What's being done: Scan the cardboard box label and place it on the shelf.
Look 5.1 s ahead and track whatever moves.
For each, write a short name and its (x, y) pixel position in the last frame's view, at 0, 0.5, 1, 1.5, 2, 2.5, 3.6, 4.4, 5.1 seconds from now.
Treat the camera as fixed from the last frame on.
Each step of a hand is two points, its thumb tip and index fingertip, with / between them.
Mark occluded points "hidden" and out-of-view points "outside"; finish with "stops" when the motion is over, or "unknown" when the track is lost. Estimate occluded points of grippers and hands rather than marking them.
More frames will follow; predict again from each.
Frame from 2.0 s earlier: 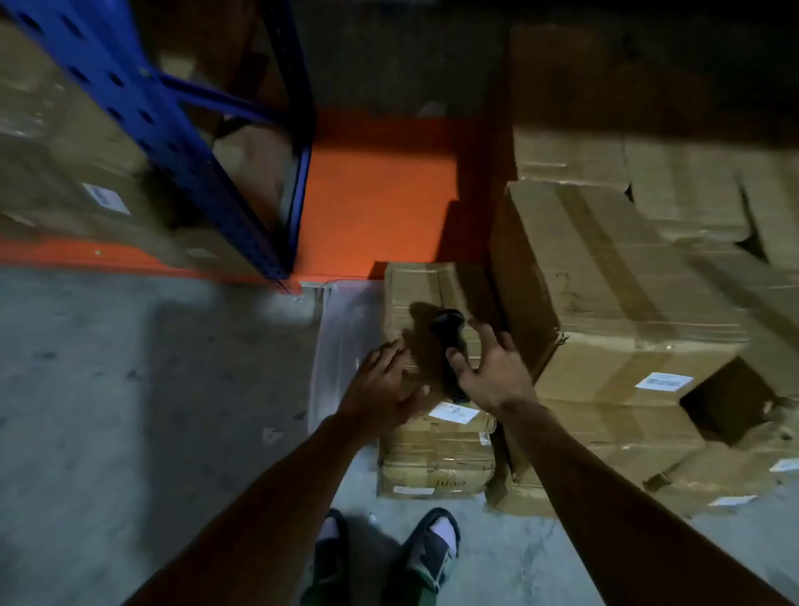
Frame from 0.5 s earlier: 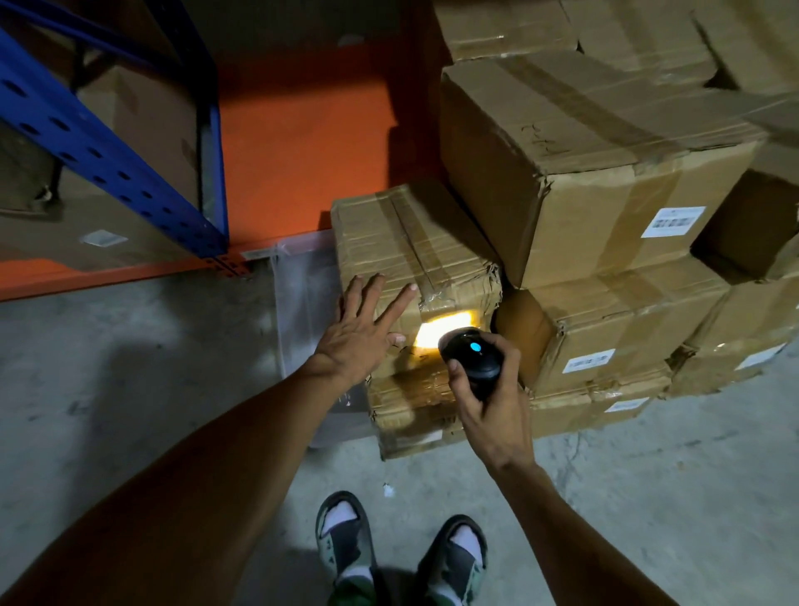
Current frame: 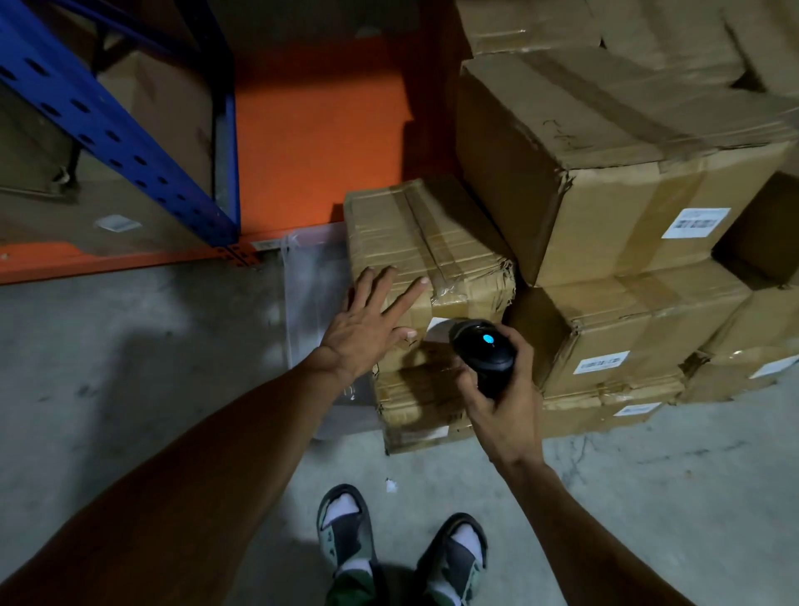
worn cardboard box with tilted label: (427, 265) (383, 279) (380, 280) (370, 272) (367, 272) (220, 182) hidden hidden hidden
left hand: (413, 327)/(417, 276) (328, 334)/(342, 283) (335, 337)/(343, 284) (343, 294)/(326, 262) (327, 270)/(318, 254) (102, 155)/(74, 112) unknown
right hand: (459, 371)/(495, 328) (472, 359)/(500, 327) (442, 327)/(489, 291) (397, 275)/(422, 256) (401, 270)/(420, 246) (310, 143)/(390, 38) unknown

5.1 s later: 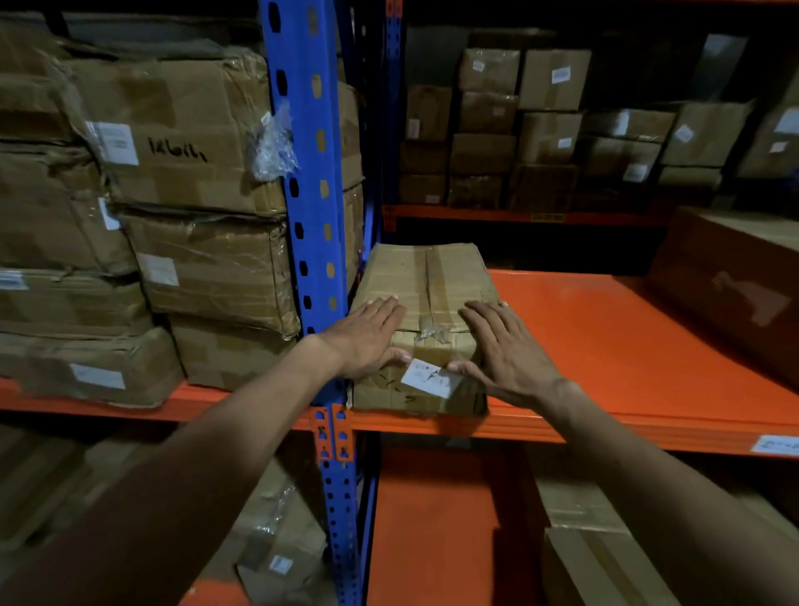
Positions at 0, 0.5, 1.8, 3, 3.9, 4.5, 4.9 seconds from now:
left hand: (411, 351)/(402, 300) (410, 347)/(400, 297) outside outside outside outside outside
right hand: (450, 361)/(467, 309) (453, 347)/(468, 305) outside outside outside outside outside

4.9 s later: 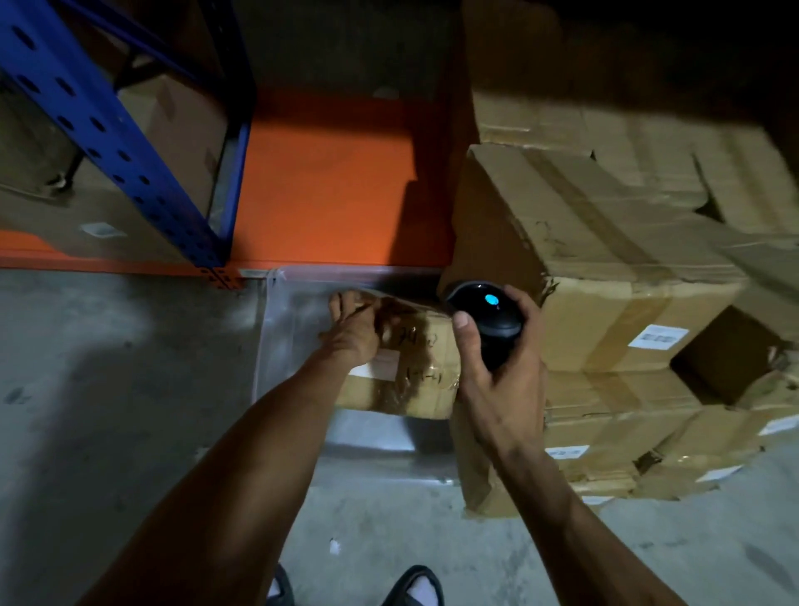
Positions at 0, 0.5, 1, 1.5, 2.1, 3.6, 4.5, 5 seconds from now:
black handheld barcode scanner: (486, 324) (584, 246) (575, 215) (588, 248) stops
cardboard box marked 7480: (397, 357) (399, 357) (398, 358) (388, 380) (375, 398) hidden hidden hidden
left hand: (379, 325)/(383, 305) (392, 314)/(388, 298) (391, 317)/(387, 304) (378, 353)/(362, 334) (361, 384)/(342, 357) unknown
right hand: (462, 319)/(501, 288) (566, 223)/(607, 202) (540, 202)/(604, 145) (421, 348)/(431, 349) (409, 393)/(433, 377) unknown

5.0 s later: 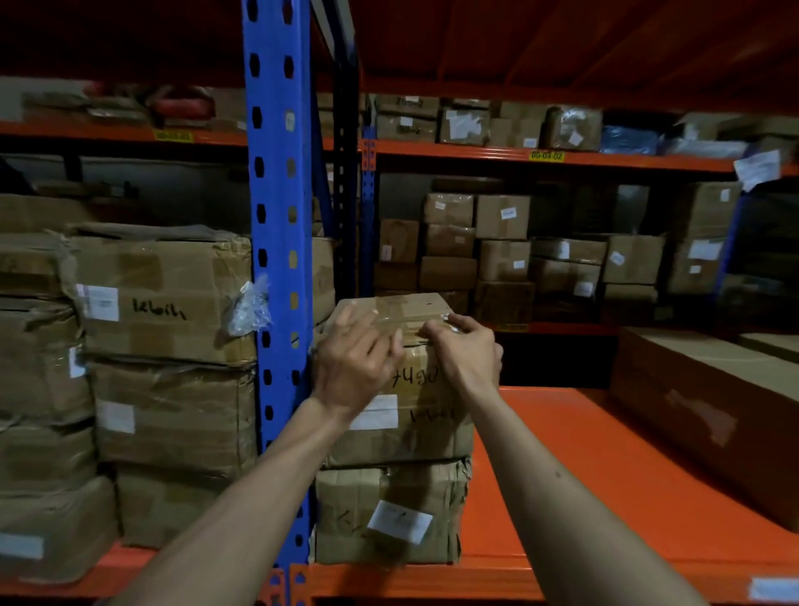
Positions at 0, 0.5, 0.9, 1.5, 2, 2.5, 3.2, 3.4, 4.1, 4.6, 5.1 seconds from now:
left hand: (387, 329)/(379, 343) (386, 377)/(369, 332) outside/(464, 582) outside outside outside outside outside outside outside outside
right hand: (433, 320)/(451, 311) (461, 359)/(484, 336) (591, 583)/(601, 545) outside outside outside outside outside outside outside outside

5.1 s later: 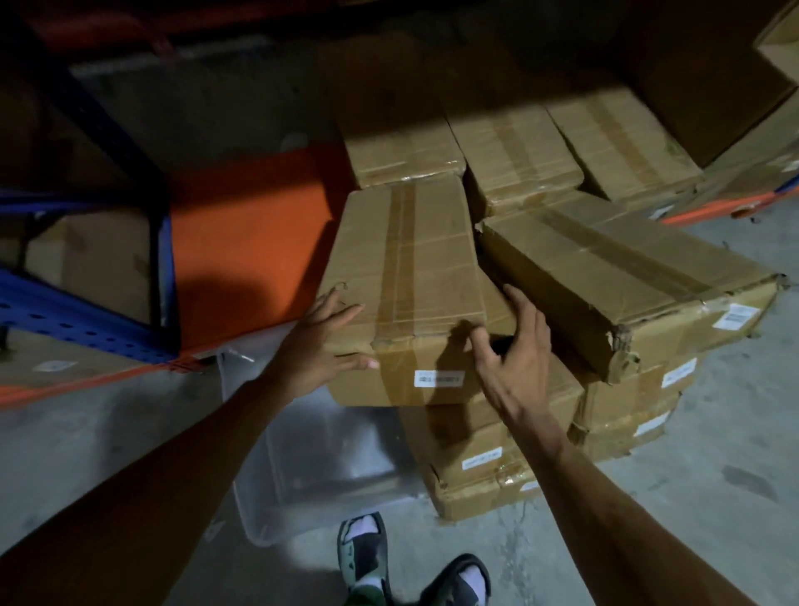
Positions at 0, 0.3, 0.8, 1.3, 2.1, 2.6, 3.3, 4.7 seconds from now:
black handheld barcode scanner: (498, 346) (533, 396) stops
large taped cardboard box with barcode: (406, 294) (402, 292) (409, 288) (442, 244) hidden hidden hidden hidden
left hand: (377, 360)/(363, 304) (368, 332)/(353, 299) (357, 297)/(347, 289) (367, 221)/(316, 183) unknown
right hand: (479, 324)/(509, 286) (437, 311)/(454, 281) (453, 292)/(463, 268) (578, 207)/(602, 136) unknown

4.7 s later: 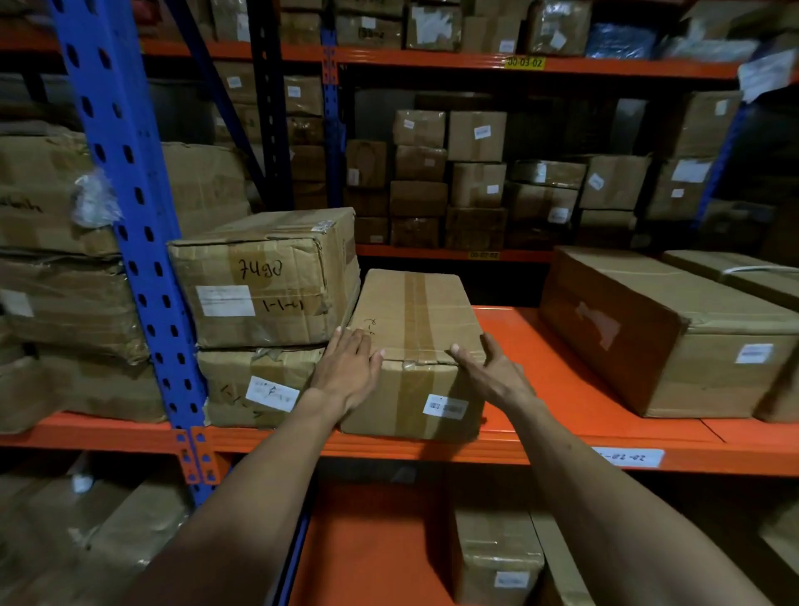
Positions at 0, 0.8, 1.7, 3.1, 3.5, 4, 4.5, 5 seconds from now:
large taped cardboard box with barcode: (412, 354) (395, 364) hidden hidden hidden hidden hidden hidden
left hand: (381, 346)/(366, 330) outside outside outside outside outside outside outside
right hand: (454, 341)/(483, 331) outside outside outside outside outside outside outside

